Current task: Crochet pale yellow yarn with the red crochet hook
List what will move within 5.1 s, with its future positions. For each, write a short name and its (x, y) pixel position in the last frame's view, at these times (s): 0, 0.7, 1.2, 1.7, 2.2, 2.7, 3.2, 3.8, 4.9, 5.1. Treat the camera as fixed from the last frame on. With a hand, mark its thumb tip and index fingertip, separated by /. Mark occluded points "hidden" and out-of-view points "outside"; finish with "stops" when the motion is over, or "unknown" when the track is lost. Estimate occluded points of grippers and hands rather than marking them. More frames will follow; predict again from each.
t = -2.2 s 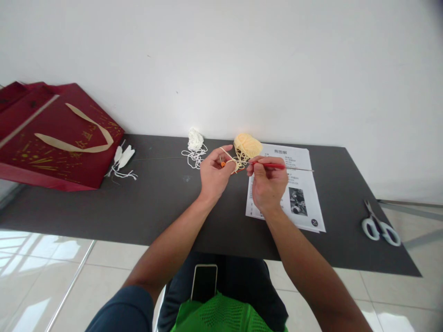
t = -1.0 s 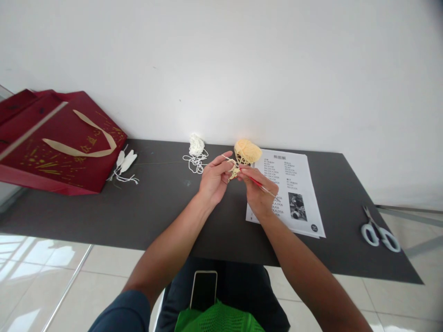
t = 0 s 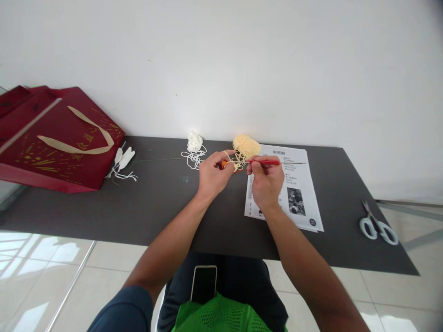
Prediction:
red crochet hook: (267, 162) (262, 160) (259, 162) (250, 179) (259, 161) (265, 161) (264, 161) (260, 160) (263, 162) (265, 163)
left hand: (230, 164)/(234, 166) (238, 163)/(236, 159) (235, 161)/(233, 148) (230, 155)/(227, 147) (235, 160)/(231, 148) (234, 162)/(232, 148) (231, 167)/(235, 157) (237, 165)/(237, 157) (232, 163)/(234, 163) (231, 162)/(233, 162)
right hand: (253, 160)/(257, 161) (252, 157)/(252, 158) (249, 158)/(248, 159) (236, 173)/(236, 166) (249, 159)/(250, 159) (254, 160)/(257, 160) stops

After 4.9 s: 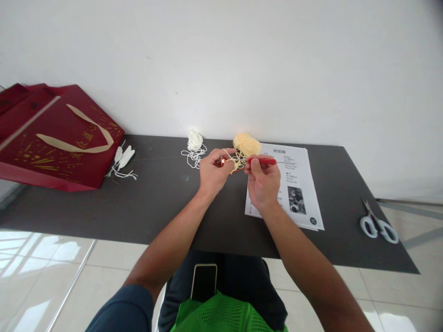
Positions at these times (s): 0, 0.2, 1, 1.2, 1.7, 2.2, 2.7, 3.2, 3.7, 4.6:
red crochet hook: (264, 160) (266, 161) (265, 165) (261, 168) (250, 179) (253, 171) (260, 165) (267, 161) (267, 161) (258, 159)
left hand: (233, 162)/(235, 162) (232, 161)/(234, 160) (233, 159)/(232, 152) (231, 158)/(231, 154) (231, 157)/(227, 147) (231, 158)/(229, 147) (233, 161)/(233, 152) (235, 161)/(234, 151) (234, 164)/(234, 153) (234, 159)/(235, 155)
right hand: (253, 158)/(254, 159) (254, 159)/(257, 160) (251, 162)/(256, 161) (248, 165)/(251, 162) (237, 173)/(235, 167) (239, 167)/(241, 163) (248, 162)/(248, 162) (254, 159)/(255, 160) (254, 159)/(257, 160) (251, 155)/(252, 157)

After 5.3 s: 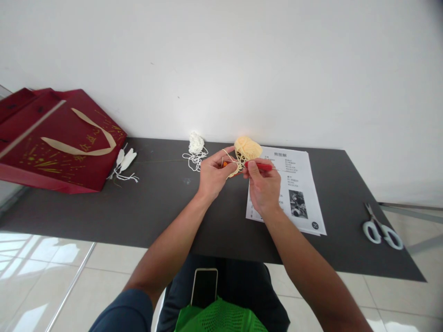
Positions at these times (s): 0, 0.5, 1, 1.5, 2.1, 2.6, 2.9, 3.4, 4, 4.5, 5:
red crochet hook: (261, 166) (255, 175) (264, 162) (265, 164) (265, 164) (263, 163) stops
pale yellow crochet piece: (235, 171) (234, 169) (234, 171) (232, 171) (232, 172) (233, 172) (234, 171) (240, 167) (241, 163) (243, 167) (241, 169)
left hand: (239, 164)/(236, 147) (235, 159)/(234, 150) (239, 164)/(235, 150) (233, 165)/(234, 152) (230, 171)/(234, 164) (228, 171)/(232, 168) (236, 166)/(236, 163) (241, 165)/(239, 150) (245, 166)/(240, 153) (246, 168)/(241, 154) (243, 166)/(243, 155)
right hand: (250, 162)/(251, 162) (242, 171)/(241, 163) (252, 160)/(258, 160) (252, 163)/(259, 163) (251, 165)/(259, 165) (251, 164)/(257, 166) (254, 159)/(254, 163) (250, 160)/(251, 163) (246, 164)/(254, 163) stops

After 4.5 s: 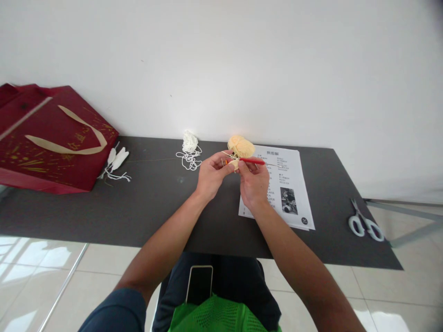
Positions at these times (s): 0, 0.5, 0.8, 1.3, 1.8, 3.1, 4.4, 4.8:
left hand: (237, 166)/(233, 152) (234, 164)/(234, 153) (234, 168)/(233, 152) (235, 165)/(232, 150) (233, 163)/(225, 146) (228, 161)/(221, 147) stops

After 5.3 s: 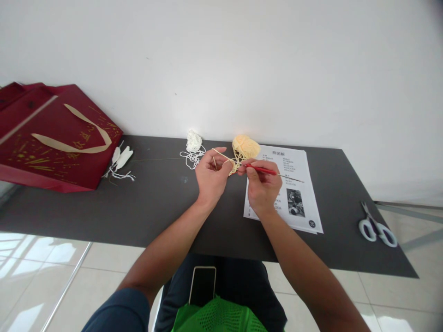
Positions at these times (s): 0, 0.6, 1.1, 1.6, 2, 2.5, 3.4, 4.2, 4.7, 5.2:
red crochet hook: (262, 170) (247, 179) (252, 175) (264, 159) (257, 169) (265, 162) (259, 162) (251, 179) (256, 165) (262, 160)
right hand: (248, 167)/(254, 165) (236, 174)/(233, 167) (239, 170)/(238, 164) (252, 159)/(253, 157) (245, 167)/(244, 166) (252, 160)/(253, 160) (250, 157)/(249, 159) (238, 173)/(239, 166) (244, 163)/(245, 160) (250, 159)/(252, 158)

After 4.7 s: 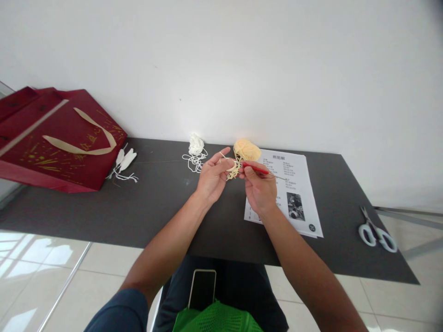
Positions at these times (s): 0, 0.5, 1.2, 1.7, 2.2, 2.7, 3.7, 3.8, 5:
red crochet hook: (257, 169) (262, 164) (266, 164) (264, 165) (259, 166) (255, 166) (268, 170) (267, 170) (261, 167)
left hand: (234, 161)/(230, 149) (238, 166)/(230, 149) (234, 170)/(234, 153) (230, 175)/(236, 164) (241, 169)/(238, 163) (238, 167)/(231, 147) (234, 165)/(228, 148) (234, 165)/(228, 148) (237, 166)/(235, 152)
right hand: (245, 167)/(245, 163) (251, 163)/(252, 162) (254, 165)/(258, 165) (254, 167)/(256, 167) (250, 162)/(251, 163) (248, 164)/(247, 163) (253, 166)/(257, 167) (253, 167)/(257, 167) (248, 166)/(250, 165)

